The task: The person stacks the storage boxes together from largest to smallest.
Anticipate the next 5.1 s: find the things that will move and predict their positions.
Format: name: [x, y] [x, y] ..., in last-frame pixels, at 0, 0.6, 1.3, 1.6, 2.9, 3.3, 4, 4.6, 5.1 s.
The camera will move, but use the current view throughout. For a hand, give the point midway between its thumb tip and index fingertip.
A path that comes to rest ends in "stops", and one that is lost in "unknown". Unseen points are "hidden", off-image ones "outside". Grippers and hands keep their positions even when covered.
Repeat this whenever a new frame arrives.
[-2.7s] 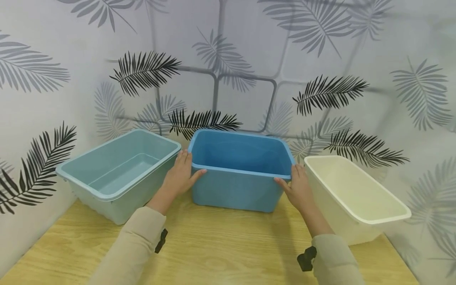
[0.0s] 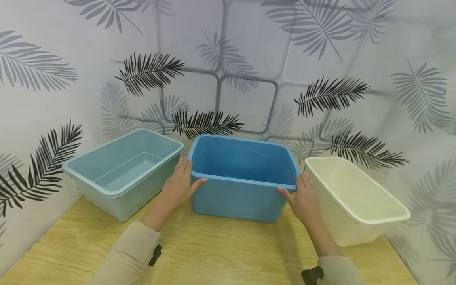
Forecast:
blue plastic storage box: [243, 179] [243, 181] [243, 182] [242, 183] [242, 187] [243, 188] [243, 189] stops
left hand: [202, 168] [201, 170] [201, 172] [201, 173] [200, 178] [200, 178] [198, 180] stops

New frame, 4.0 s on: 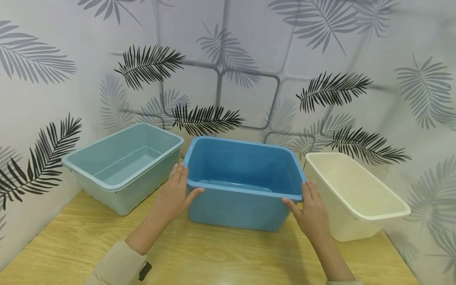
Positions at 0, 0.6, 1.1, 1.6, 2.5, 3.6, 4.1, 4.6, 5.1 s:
blue plastic storage box: [244, 185] [244, 188] [244, 188] [244, 188] [245, 189] [247, 192] [247, 194] [248, 195] [250, 198]
left hand: [198, 176] [199, 178] [199, 179] [199, 178] [199, 179] [200, 182] [201, 185] [200, 187] [201, 189]
right hand: [289, 187] [290, 190] [290, 190] [290, 190] [290, 191] [293, 194] [295, 196] [296, 199] [299, 203]

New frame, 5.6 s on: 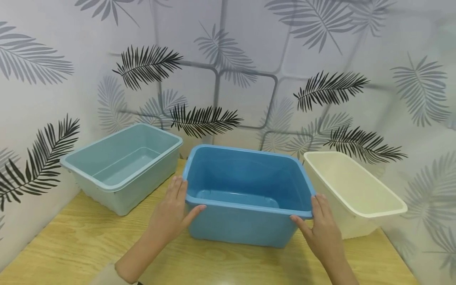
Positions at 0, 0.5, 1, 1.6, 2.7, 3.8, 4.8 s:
left hand: [200, 189] [196, 190] [182, 189] [165, 190] [138, 183] [135, 189] [132, 194]
right hand: [297, 201] [292, 197] [259, 196] [224, 192] [155, 184] [147, 186] [145, 189]

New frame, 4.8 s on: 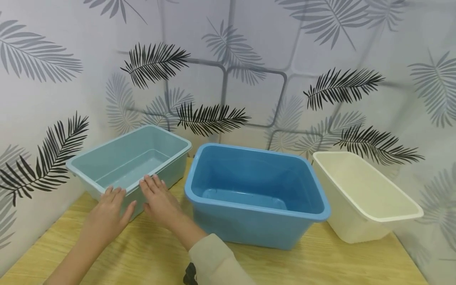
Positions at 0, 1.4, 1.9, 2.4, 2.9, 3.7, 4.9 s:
left hand: [139, 193] [128, 193] [121, 193] [127, 191] [129, 192] [121, 190] [120, 188]
right hand: [151, 188] [157, 183] [154, 187] [163, 181] [165, 181] unknown

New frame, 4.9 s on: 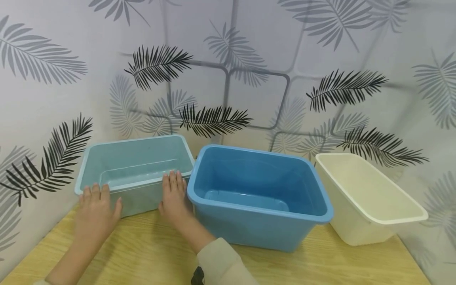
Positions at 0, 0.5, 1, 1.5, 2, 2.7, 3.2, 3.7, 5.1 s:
pale teal plastic storage box: [135, 175] [134, 177] [134, 178] [133, 179] [134, 181] [129, 187] [122, 185] [120, 182] [117, 155]
left hand: [123, 189] [120, 189] [116, 189] [118, 190] [114, 194] [103, 200] [94, 196] [92, 189] [83, 162]
right hand: [170, 184] [169, 187] [166, 190] [171, 183] [171, 189] [169, 194] [165, 190] [164, 185] [163, 166]

